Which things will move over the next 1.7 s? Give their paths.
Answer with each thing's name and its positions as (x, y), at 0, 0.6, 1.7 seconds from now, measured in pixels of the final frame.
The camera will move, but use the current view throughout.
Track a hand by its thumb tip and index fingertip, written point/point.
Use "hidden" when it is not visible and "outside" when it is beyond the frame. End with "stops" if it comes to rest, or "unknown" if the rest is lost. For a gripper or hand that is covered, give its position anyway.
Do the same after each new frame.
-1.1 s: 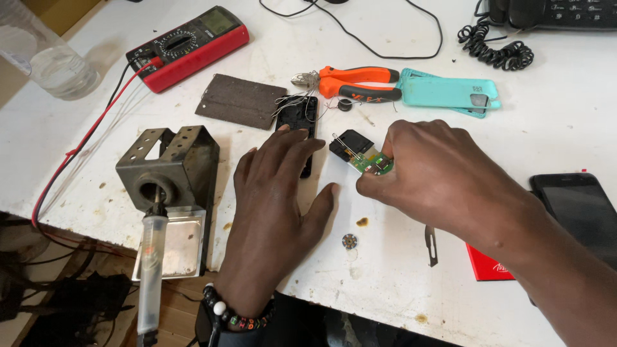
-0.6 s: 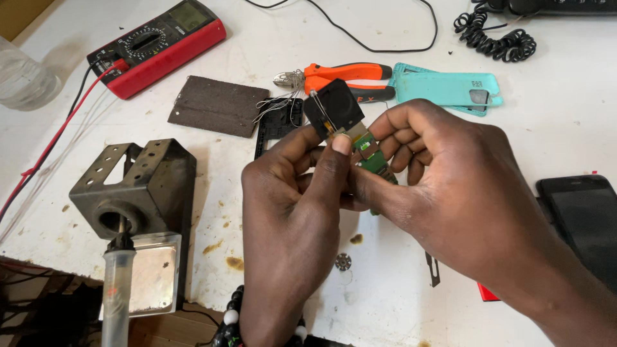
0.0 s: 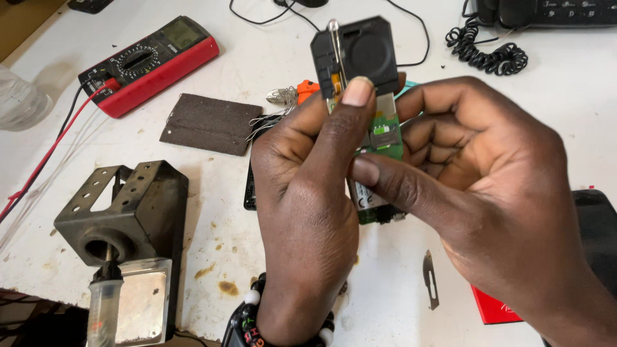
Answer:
green phone circuit board with black speaker housing: (371, 125) (354, 32) (406, 34)
left hand: (359, 87)/(322, 166) outside outside
right hand: (360, 171)/(389, 122) (336, 84)/(304, 54) (382, 102)/(345, 93)

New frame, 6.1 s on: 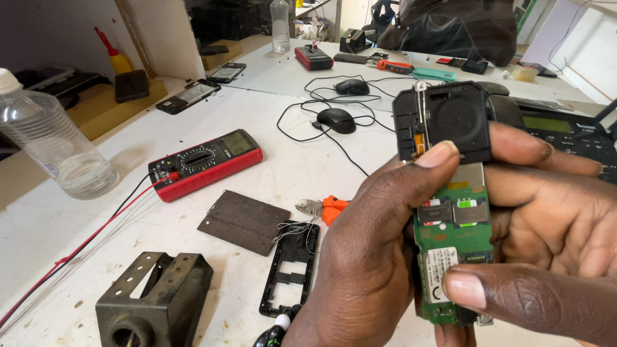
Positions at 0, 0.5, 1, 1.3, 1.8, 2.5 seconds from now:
green phone circuit board with black speaker housing: (449, 205) (448, 207) (406, 193) (380, 188) (413, 217) (421, 222)
left hand: (455, 148)/(525, 143) (449, 150)/(524, 146) (401, 142)/(458, 159) (371, 138)/(438, 144) (416, 169)/(488, 186) (413, 189)/(446, 250)

